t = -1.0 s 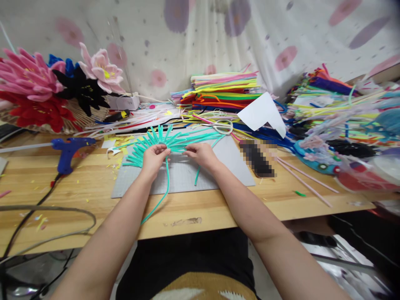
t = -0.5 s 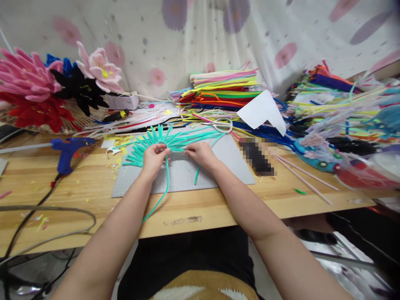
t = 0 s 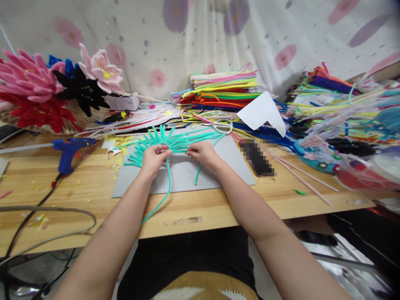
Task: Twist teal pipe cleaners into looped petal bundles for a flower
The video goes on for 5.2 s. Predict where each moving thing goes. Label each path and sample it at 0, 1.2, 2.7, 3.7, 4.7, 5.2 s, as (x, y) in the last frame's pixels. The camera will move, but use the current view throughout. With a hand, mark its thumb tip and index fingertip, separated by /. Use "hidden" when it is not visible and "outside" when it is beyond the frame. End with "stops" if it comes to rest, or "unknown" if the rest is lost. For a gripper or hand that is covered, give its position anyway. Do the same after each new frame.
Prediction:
teal looped pipe cleaner petal bundle: (159, 142) (166, 143) (167, 142) (167, 143) (168, 144) (170, 141)
left hand: (174, 151)/(168, 148) (178, 153)/(174, 149) (178, 154)/(177, 156) (178, 158)/(178, 158) (182, 157)/(178, 157) (181, 152)/(179, 152)
right hand: (188, 153)/(186, 155) (177, 155)/(177, 153) (178, 155)/(179, 152) (177, 154)/(180, 155) (178, 155)/(178, 154) (180, 152)/(181, 151)

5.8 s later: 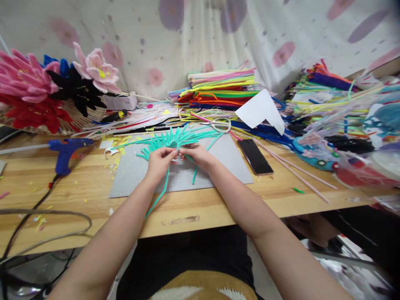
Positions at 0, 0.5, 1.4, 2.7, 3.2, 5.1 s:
teal looped pipe cleaner petal bundle: (169, 140) (169, 140) (165, 142) (161, 143) (164, 143) (180, 134)
left hand: (180, 150)/(178, 151) (179, 150)/(178, 151) (178, 148)/(175, 152) (169, 142)/(167, 148) (173, 151)/(168, 155) (162, 140)/(165, 151)
right hand: (177, 150)/(178, 150) (177, 150)/(178, 150) (175, 155)/(176, 151) (177, 152)/(180, 153) (182, 143)/(183, 136) (176, 139)/(179, 117)

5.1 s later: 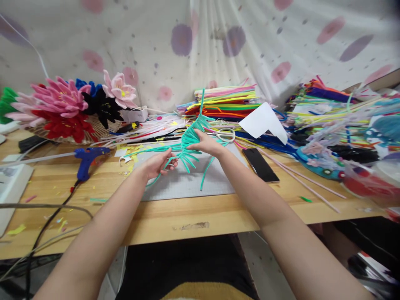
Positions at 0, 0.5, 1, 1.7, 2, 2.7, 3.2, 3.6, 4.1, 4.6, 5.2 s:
teal looped pipe cleaner petal bundle: (189, 143) (187, 140) (182, 140) (179, 140) (182, 146) stops
single teal pipe cleaner: (209, 165) (209, 165) (209, 165) (209, 165) (209, 164) (229, 163) (222, 168) (223, 173) stops
left hand: (173, 149)/(176, 159) (175, 155)/(179, 158) (172, 157)/(176, 160) (179, 159)/(175, 160) (177, 158)/(174, 160) (173, 153)/(173, 155) (174, 155)/(174, 156) (175, 156)/(176, 157) (177, 158)/(176, 158) (176, 161)/(180, 163) (179, 161)/(183, 161)
right hand: (186, 148)/(187, 128) (185, 144)/(185, 126) (178, 145)/(178, 128) (176, 146)/(176, 134) (199, 149)/(197, 145) (189, 151)/(186, 151) (183, 161)/(180, 160) (182, 160)/(178, 160) (182, 160)/(179, 161) (180, 161)/(179, 163) (180, 158)/(181, 162)

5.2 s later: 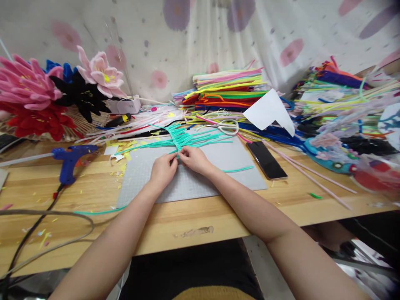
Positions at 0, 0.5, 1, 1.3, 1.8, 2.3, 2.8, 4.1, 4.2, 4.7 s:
single teal pipe cleaner: (226, 171) (235, 174) (245, 179) (243, 180) (242, 180) (203, 179) (203, 179) (162, 221) (164, 221) (155, 215)

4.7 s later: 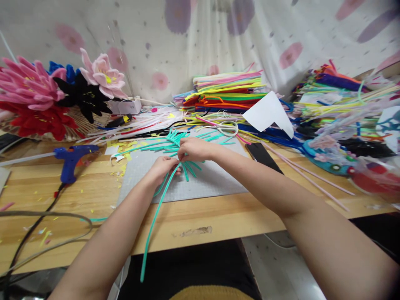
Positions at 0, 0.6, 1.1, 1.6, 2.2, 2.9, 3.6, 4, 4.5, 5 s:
teal looped pipe cleaner petal bundle: (176, 142) (176, 143) (174, 140) (184, 145) (184, 143) (184, 141) (180, 143) stops
single teal pipe cleaner: (155, 215) (149, 216) (150, 222) (163, 220) (177, 217) (194, 221) (206, 214) (213, 213) (221, 208) (219, 208)
left hand: (182, 161)/(180, 164) (183, 162)/(179, 164) (180, 160)/(182, 161) (183, 159)/(183, 161) (183, 159)/(181, 157) (190, 160)/(186, 160) (182, 161)/(183, 161) (184, 162)/(185, 163) (188, 162)/(186, 165) (185, 163)/(185, 166)
right hand: (184, 160)/(180, 161) (184, 160)/(181, 161) (181, 161)/(181, 160) (199, 150)/(203, 153) (186, 159)/(196, 146) (187, 157)/(191, 140) (186, 158)/(188, 141) (186, 158)/(187, 142) (187, 159)/(186, 143) (185, 159)/(183, 141)

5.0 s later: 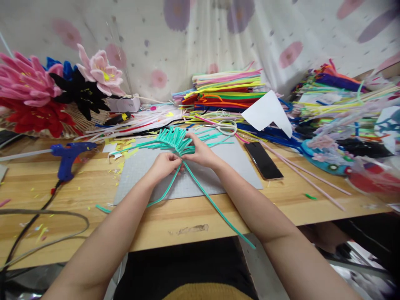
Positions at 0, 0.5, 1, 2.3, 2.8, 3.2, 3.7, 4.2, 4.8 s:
single teal pipe cleaner: (216, 207) (216, 207) (219, 191) (180, 164) (185, 172) (179, 179) (179, 171) (170, 148) hidden
left hand: (183, 161)/(182, 164) (182, 161)/(181, 166) (183, 154)/(181, 156) (178, 150)/(174, 152) (177, 151)/(173, 153) (179, 151)/(175, 153) (180, 151)/(176, 152) (181, 150)/(177, 152) (176, 149)/(174, 152)
right hand: (183, 158)/(181, 139) (182, 157)/(180, 138) (190, 154)/(195, 151) (191, 150)/(193, 152) (195, 161)/(191, 156) (192, 169)/(188, 170) (192, 164)/(188, 163) (189, 154)/(188, 155) (192, 155)/(189, 158)

